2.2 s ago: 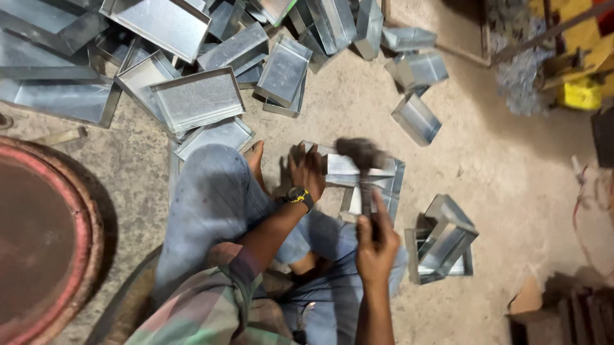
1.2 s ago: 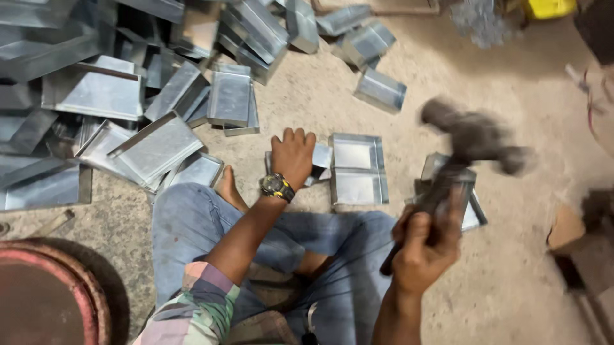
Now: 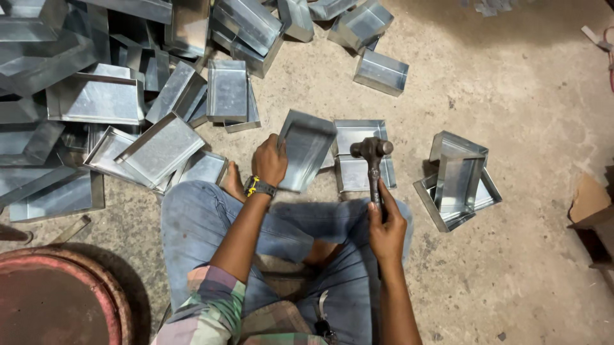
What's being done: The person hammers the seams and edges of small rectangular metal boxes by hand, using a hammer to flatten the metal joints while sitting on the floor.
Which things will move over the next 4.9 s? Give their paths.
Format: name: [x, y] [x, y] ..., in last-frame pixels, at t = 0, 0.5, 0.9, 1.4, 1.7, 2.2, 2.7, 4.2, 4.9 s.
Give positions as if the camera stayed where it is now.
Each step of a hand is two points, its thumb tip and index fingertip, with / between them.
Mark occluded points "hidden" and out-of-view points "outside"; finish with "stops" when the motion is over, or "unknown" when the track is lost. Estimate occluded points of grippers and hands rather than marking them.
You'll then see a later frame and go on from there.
ball-peen hammer: [373, 172] [334, 151] [334, 156] [345, 164] [346, 167] [355, 162] [351, 160] [349, 176] [346, 178]
rectangular metal box: [305, 149] [293, 165] [297, 168] [291, 166] [282, 163] [279, 141] [281, 139] [286, 147] [198, 46]
left hand: [282, 144]/[278, 143] [275, 157]/[272, 164] [276, 160]/[272, 164] [287, 139]/[273, 138] [312, 148]/[306, 145] [272, 125]/[267, 123] [283, 133]/[265, 140] [291, 179]/[295, 185] [163, 64]/[156, 78]
right hand: [370, 200]/[382, 177] [331, 175]/[338, 154] [332, 184]/[338, 162] [342, 186]/[351, 167] [343, 187]/[352, 169] [348, 189]/[360, 170] [348, 187]/[358, 167] [347, 194]/[353, 179] [345, 191]/[353, 178]

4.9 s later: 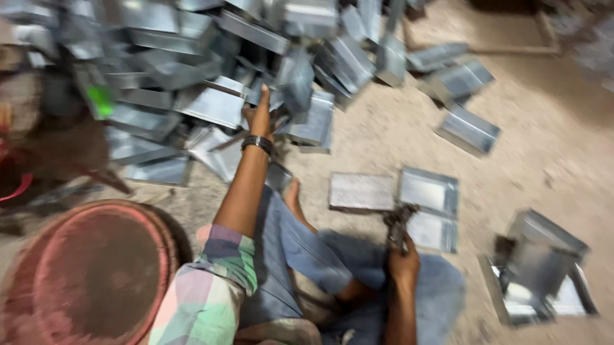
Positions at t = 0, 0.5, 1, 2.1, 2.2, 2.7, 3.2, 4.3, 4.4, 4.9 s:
ball-peen hammer: [399, 231] [407, 242] [408, 238] outside outside outside outside [416, 211] [426, 218] [433, 211]
rectangular metal box: [296, 81] [306, 96] stops
rectangular metal box: [430, 230] [430, 230] [430, 230] [430, 230] [430, 230] [429, 229] [439, 219] [366, 173] [367, 176] [363, 191]
left hand: [265, 92]/[256, 102] outside outside outside/[494, 324] outside/[496, 335] [424, 248]/[423, 238] [406, 228]/[409, 225] [374, 175]/[368, 147] [374, 176]/[368, 148] [368, 201]/[364, 167]
right hand: [394, 244]/[406, 232] [396, 253]/[412, 240] [400, 247]/[414, 234] outside outside outside outside [412, 233]/[424, 218] [414, 239]/[426, 224] [418, 238]/[442, 224]

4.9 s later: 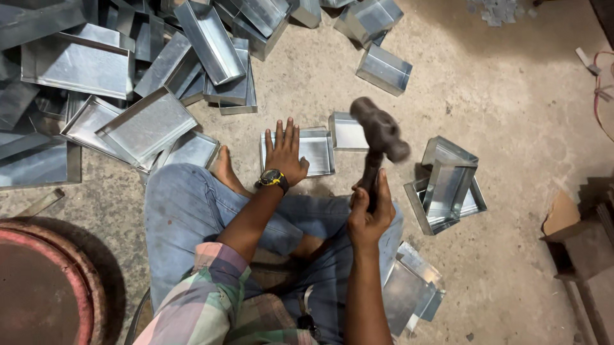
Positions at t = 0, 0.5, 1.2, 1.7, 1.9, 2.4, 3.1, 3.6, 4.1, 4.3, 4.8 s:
ball-peen hammer: [372, 163] [377, 152] [367, 170] [391, 167] [374, 153] [354, 160] [359, 161] [431, 165] [378, 161] [382, 168] [353, 164]
rectangular metal box: [298, 152] [300, 155] [309, 152] [302, 128] [300, 128] [300, 137] [303, 153] [298, 145] stops
left hand: [305, 162]/[295, 127] [305, 159]/[298, 125] [294, 144]/[295, 130] [309, 137]/[293, 102] [307, 137]/[291, 102] [309, 148]/[289, 109] [295, 136]/[297, 127] [306, 154]/[302, 133] [302, 151]/[300, 133] [302, 151]/[301, 134] [298, 147]/[299, 135]
right hand: [362, 192]/[383, 174] [367, 182]/[381, 163] [360, 191]/[372, 176] [375, 196]/[393, 179] [363, 180]/[375, 163] [352, 185]/[361, 167] [354, 186]/[364, 168] [410, 198]/[432, 179] [371, 191]/[382, 172] [370, 195]/[380, 176] [353, 192]/[363, 172]

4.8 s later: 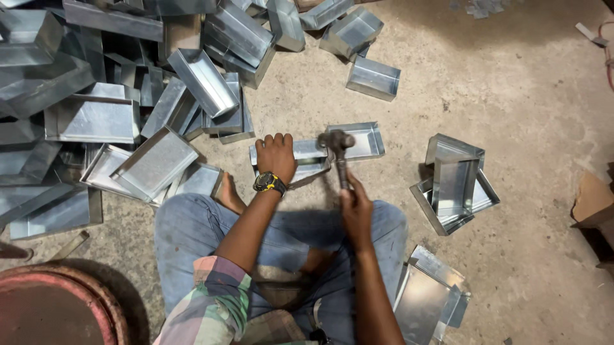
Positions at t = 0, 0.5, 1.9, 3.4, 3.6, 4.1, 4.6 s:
ball-peen hammer: [341, 165] [364, 160] [327, 162] [303, 174] [338, 173] [345, 168] [340, 168]
rectangular metal box: [290, 155] [310, 147] [305, 144] [290, 156] [288, 148] [294, 157] [293, 158]
left hand: [290, 157]/[288, 146] [296, 166]/[280, 147] [285, 160]/[280, 145] [269, 160]/[261, 151] [270, 150]/[269, 138] [289, 147]/[290, 139] [288, 148]/[287, 141]
right hand: [344, 192]/[352, 171] [354, 197]/[366, 169] [332, 195]/[338, 171] [307, 201]/[314, 178] [333, 202]/[346, 177] [352, 195]/[361, 172] [342, 200]/[349, 176]

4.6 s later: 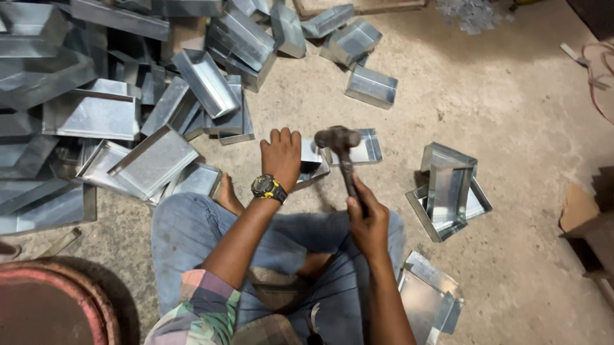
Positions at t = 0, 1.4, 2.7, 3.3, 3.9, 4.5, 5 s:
ball-peen hammer: [346, 168] [354, 161] [350, 182] [399, 159] [356, 181] [366, 187] [347, 170]
rectangular metal box: [299, 156] [290, 162] [286, 159] [298, 162] [300, 167] [279, 160] [282, 162]
left hand: [294, 147]/[294, 139] [286, 161]/[287, 150] [264, 165]/[259, 144] [297, 153]/[300, 146] [293, 157]/[299, 145] [272, 162]/[276, 151] [281, 161]/[283, 151]
right hand: [347, 199]/[355, 176] [353, 185]/[361, 165] [346, 205]/[356, 186] [385, 200]/[403, 175] [359, 210]/[367, 187] [364, 217]/[374, 194] [341, 197]/[354, 177]

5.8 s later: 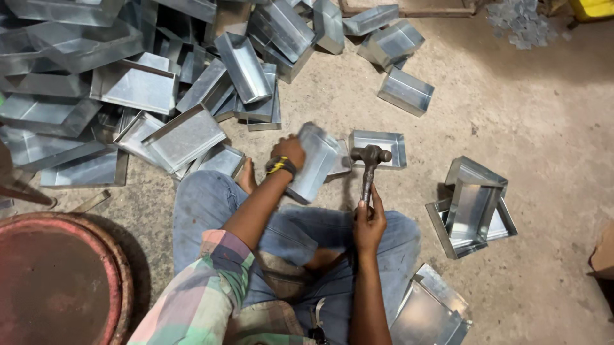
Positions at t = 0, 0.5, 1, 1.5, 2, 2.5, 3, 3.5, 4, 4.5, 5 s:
ball-peen hammer: [368, 178] [372, 193] [373, 192] [371, 196] [375, 196] [380, 196] [380, 195] [388, 193] [403, 195] [400, 179] [435, 191]
rectangular metal box: [310, 163] [306, 164] [297, 124] [179, 68] [186, 80] [194, 92] stops
rectangular metal box: [377, 149] [377, 149] [377, 149] [377, 149] [377, 149] [377, 149] [377, 149] [377, 149] [393, 151] [339, 151] [340, 141]
left hand: [298, 151]/[292, 144] [290, 161]/[275, 155] [276, 131]/[271, 131] [199, 28]/outside [320, 176]/[303, 144] [323, 153]/[307, 128] [310, 147]/[304, 145] [347, 157]/[344, 148] [370, 160]/[371, 161] [316, 175]/[317, 175] [339, 142]/[326, 116]
right hand: [361, 203]/[373, 185] [363, 206]/[375, 193] [363, 205]/[374, 191] [361, 204]/[373, 192] [376, 223]/[389, 213] [349, 207]/[362, 197] [368, 208]/[383, 198] [373, 204]/[391, 195] [387, 210]/[402, 200] [384, 203]/[401, 189] [406, 212]/[432, 199]

